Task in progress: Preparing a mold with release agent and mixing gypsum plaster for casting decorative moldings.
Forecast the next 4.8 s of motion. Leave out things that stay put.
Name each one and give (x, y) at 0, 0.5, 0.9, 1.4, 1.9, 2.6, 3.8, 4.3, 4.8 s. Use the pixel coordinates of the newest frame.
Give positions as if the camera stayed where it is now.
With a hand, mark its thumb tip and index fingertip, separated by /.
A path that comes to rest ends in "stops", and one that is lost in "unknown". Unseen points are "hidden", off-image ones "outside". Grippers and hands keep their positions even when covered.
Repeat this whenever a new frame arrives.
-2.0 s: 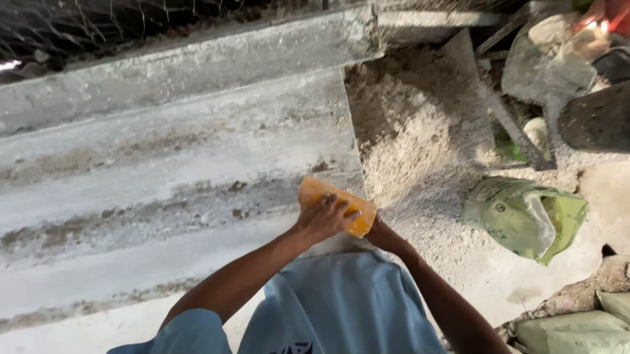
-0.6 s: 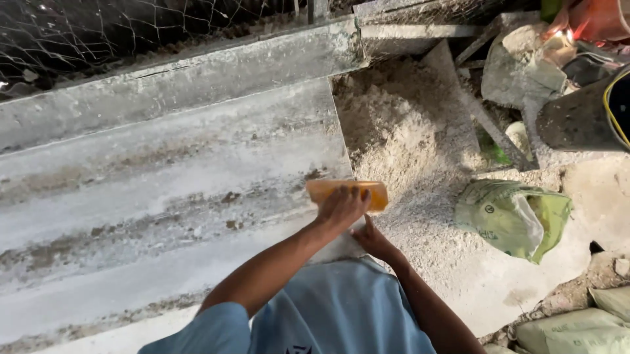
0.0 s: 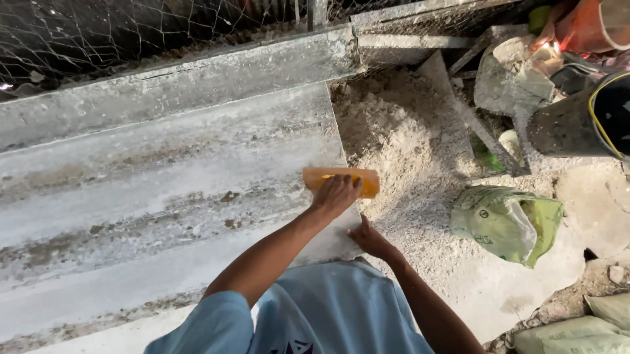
orange plastic scraper: (341, 182) (339, 162) (343, 154) (299, 168) (277, 183) (211, 245) (349, 166) (330, 161) (314, 164)
left hand: (350, 188)/(355, 177) (349, 170)/(354, 158) (354, 162)/(359, 151) (279, 187)/(289, 168) (272, 191)/(287, 185) (213, 258)/(229, 250) (349, 181)/(360, 178) (327, 175)/(339, 173) (315, 175)/(326, 172)
right hand: (348, 233)/(362, 214) (350, 232)/(363, 212) (353, 231)/(362, 209) (367, 193)/(374, 183) (369, 197)/(374, 187) (370, 192)/(377, 185) (372, 202)/(375, 201) (377, 191)/(379, 187) (379, 191)/(387, 187)

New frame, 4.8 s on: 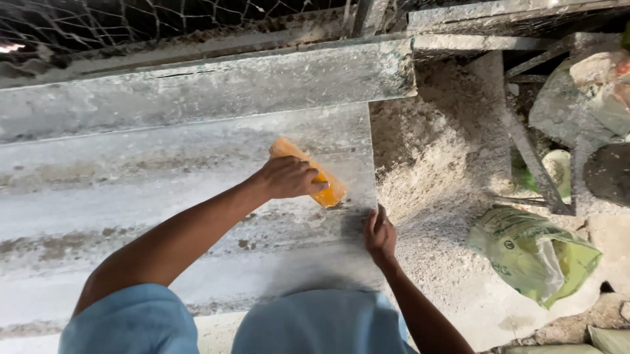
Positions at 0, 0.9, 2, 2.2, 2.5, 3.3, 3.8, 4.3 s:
orange plastic scraper: (309, 173) (295, 164) (426, 140) (275, 157) (179, 281) outside outside outside
left hand: (308, 185)/(321, 183) (296, 175)/(309, 173) (426, 136)/(418, 99) (262, 151)/(240, 128) (160, 282)/(146, 276) outside outside outside
right hand: (372, 210)/(378, 205) (381, 202)/(386, 197) (377, 197)/(391, 181) (375, 178)/(383, 170) (373, 177)/(386, 164) (108, 338)/(128, 331) outside outside

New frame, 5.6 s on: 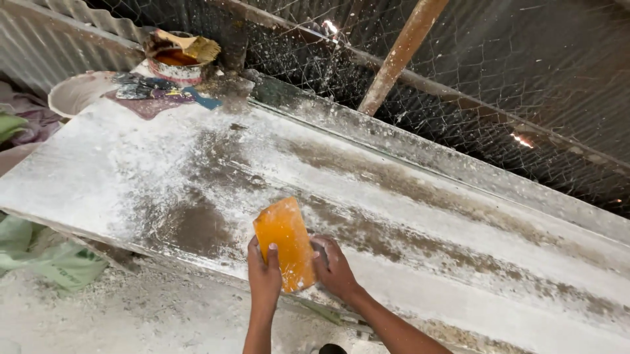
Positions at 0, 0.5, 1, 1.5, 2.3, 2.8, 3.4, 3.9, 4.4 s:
orange plastic scraper: (285, 244) (286, 233) (282, 230) (282, 236) (157, 152) (159, 133) (182, 128) (185, 127) (194, 118)
left hand: (271, 244)/(264, 233) (269, 235)/(261, 223) (264, 230)/(258, 219) (271, 239)/(257, 222) (136, 148)/(130, 161) (135, 124)/(132, 135) (162, 118)/(165, 128) (160, 112)/(164, 124) (239, 104)/(244, 106)
right hand: (316, 253)/(314, 239) (319, 248)/(319, 235) (318, 243)/(317, 231) (320, 249)/(319, 231) (259, 188)/(262, 172) (218, 152)/(221, 141) (202, 161)/(211, 146) (204, 157)/(213, 146) (304, 183)/(320, 175)

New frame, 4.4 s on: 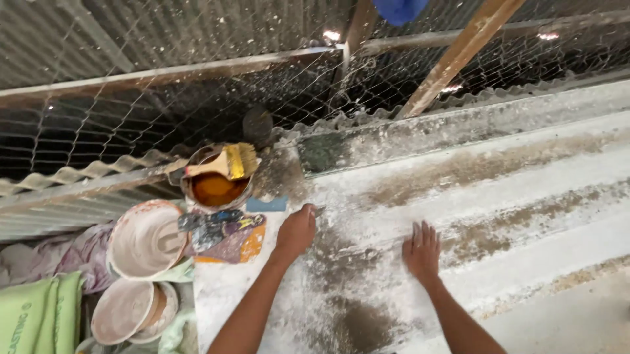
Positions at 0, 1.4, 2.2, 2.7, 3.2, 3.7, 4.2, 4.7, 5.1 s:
long dark green molding mold: (472, 125) (543, 95) (521, 206) (521, 246) (515, 239) (539, 218) (549, 219) (539, 227) (517, 234)
left hand: (311, 213)/(310, 205) (352, 151)/(347, 139) (355, 286)/(352, 279) unknown
right hand: (408, 238)/(416, 222) (430, 207)/(434, 193) (525, 213)/(512, 210) (515, 262)/(502, 258) (534, 245)/(519, 241) (533, 227)/(527, 230) (543, 226)/(537, 234) (540, 236)/(550, 237) (531, 238)/(540, 234)

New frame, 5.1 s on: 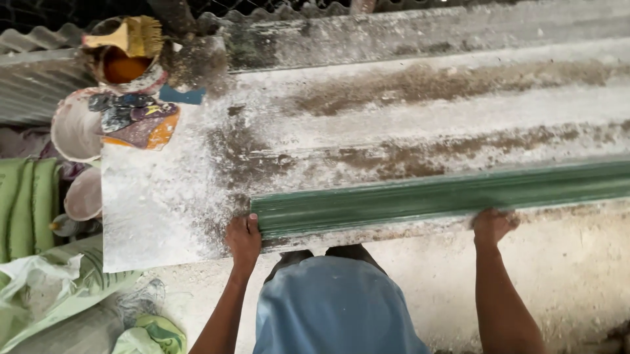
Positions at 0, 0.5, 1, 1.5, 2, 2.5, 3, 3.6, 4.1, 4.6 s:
long dark green molding mold: (448, 195) (403, 198) stops
long olive green molding mold: (428, 31) (428, 31) (428, 31) outside (446, 27) (440, 97) (430, 96) (434, 101) (385, 109) (368, 115)
left hand: (252, 214)/(250, 223) (241, 157)/(234, 135) (297, 74)/(292, 47) (295, 72)/(283, 40) (284, 85)/(293, 79) (248, 165)/(246, 151) (282, 146)/(282, 136) (283, 149)/(280, 139) (284, 151)/(285, 120) (283, 151)/(285, 121)
right hand: (492, 206)/(507, 204) (443, 149)/(458, 137) (393, 100)/(398, 86) (401, 88)/(405, 76) (483, 63)/(468, 70) (422, 134)/(423, 139) (450, 118)/(442, 129) (439, 131)/(440, 135) (447, 130)/(442, 140) (446, 130)/(441, 142)

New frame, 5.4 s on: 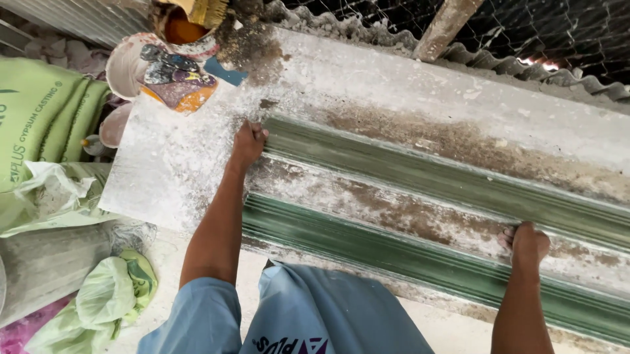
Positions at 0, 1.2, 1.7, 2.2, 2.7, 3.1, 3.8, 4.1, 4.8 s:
long olive green molding mold: (443, 185) (363, 147) stops
plaster-coated orange mixing basin: (130, 67) (130, 67) (199, 80) (143, 87) (190, 157) (203, 180) (194, 172) (194, 168) (178, 163)
left hand: (264, 131)/(256, 132) (169, 112)/(151, 98) (208, 104)/(209, 104) (127, 122)/(123, 113) (153, 171)/(169, 158) (146, 149)/(165, 142) (197, 155)/(187, 123) (196, 153)/(183, 128) (187, 156)/(191, 129)
right hand: (527, 219)/(514, 229) (190, 132)/(197, 123) (201, 151)/(201, 138) (210, 141)/(208, 132) (262, 166)/(275, 154) (253, 191)/(273, 174) (245, 152)/(264, 146) (245, 143)/(262, 138) (231, 150)/(237, 130)

